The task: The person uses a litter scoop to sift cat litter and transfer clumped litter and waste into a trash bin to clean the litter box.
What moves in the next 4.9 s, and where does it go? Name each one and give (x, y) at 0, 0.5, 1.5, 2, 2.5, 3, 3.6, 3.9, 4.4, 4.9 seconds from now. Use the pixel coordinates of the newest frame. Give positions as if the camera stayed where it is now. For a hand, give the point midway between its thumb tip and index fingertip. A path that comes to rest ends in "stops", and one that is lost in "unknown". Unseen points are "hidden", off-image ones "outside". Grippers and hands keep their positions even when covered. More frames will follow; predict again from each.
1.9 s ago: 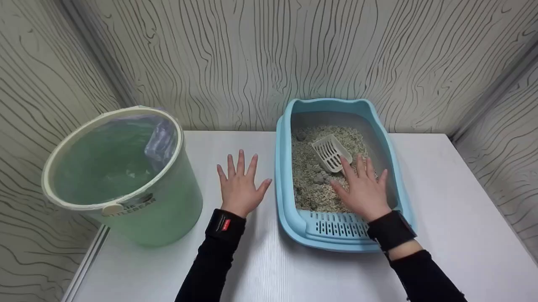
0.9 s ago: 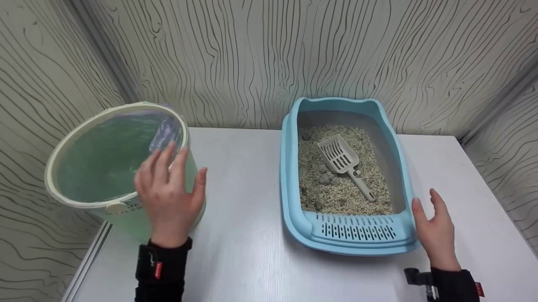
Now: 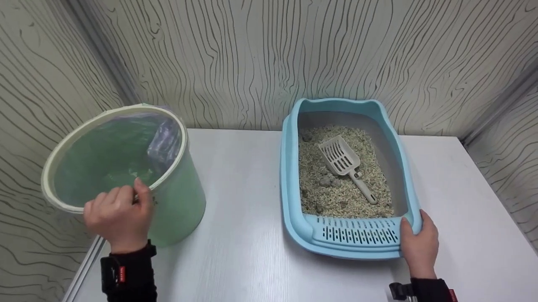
green trash bin with plastic liner: (129, 173) (163, 164) (229, 158) stops
white slotted litter scoop: (345, 163) (345, 163) (345, 163) (345, 163) (344, 160) (343, 159) (370, 160) (372, 191) (348, 189) (331, 174)
bunch of gray litter clumps: (329, 180) (329, 180) (329, 180) (329, 180) (329, 180) (329, 180) (329, 180) (329, 180) (329, 180) (321, 168)
left hand: (141, 201) (174, 197) (239, 193) stops
right hand: (422, 222) (423, 223) (422, 223) (407, 189) (368, 183) (364, 192) (403, 180) (406, 207) (377, 202) (354, 188)

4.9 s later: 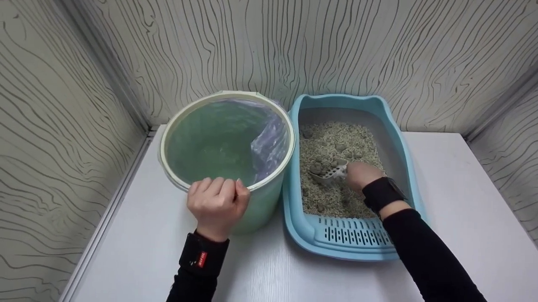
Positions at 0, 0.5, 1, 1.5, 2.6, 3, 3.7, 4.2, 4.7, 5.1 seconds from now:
white slotted litter scoop: (333, 173) (338, 169) (344, 139) (345, 136) (350, 137) (348, 139) (347, 140) (345, 142) (345, 142) (346, 136)
bunch of gray litter clumps: (322, 167) (324, 162) (337, 134) (343, 137) (349, 141) (346, 144) (348, 141) (347, 145) (341, 150) (343, 143)
right hand: (356, 187) (363, 180) (371, 167) (372, 167) (377, 168) (375, 169) (372, 173) (374, 171) (375, 172) (374, 167)

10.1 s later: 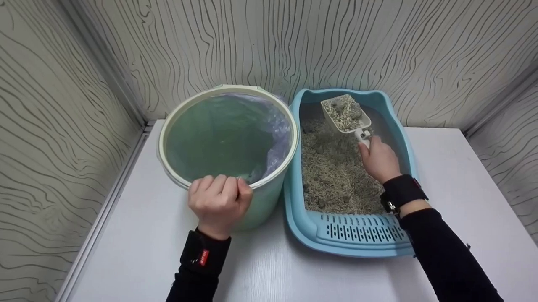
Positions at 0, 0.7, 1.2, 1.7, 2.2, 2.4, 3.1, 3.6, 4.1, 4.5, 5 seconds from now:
white slotted litter scoop: (349, 119) (354, 111) (355, 123) (356, 129) (355, 130) (352, 132) (355, 131) (357, 132) (353, 135) (353, 136) (339, 104)
bunch of gray litter clumps: (347, 111) (354, 110) (353, 123) (353, 128) (352, 132) (351, 137) (357, 133) (359, 135) (346, 143) (346, 144) (332, 114)
right hand: (372, 150) (379, 147) (380, 158) (378, 164) (379, 166) (379, 167) (376, 169) (378, 169) (378, 170) (376, 170) (367, 143)

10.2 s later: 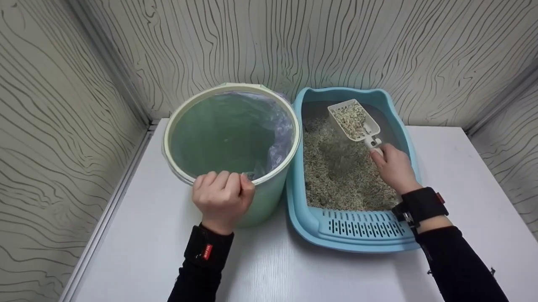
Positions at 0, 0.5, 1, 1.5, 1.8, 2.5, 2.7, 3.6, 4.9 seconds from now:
white slotted litter scoop: (356, 125) (354, 127) (349, 134) (350, 132) (353, 132) (353, 135) (349, 139) (354, 152) (346, 163)
right hand: (380, 160) (378, 161) (377, 165) (376, 165) (375, 168) (374, 171) (376, 172) (380, 180) (370, 178)

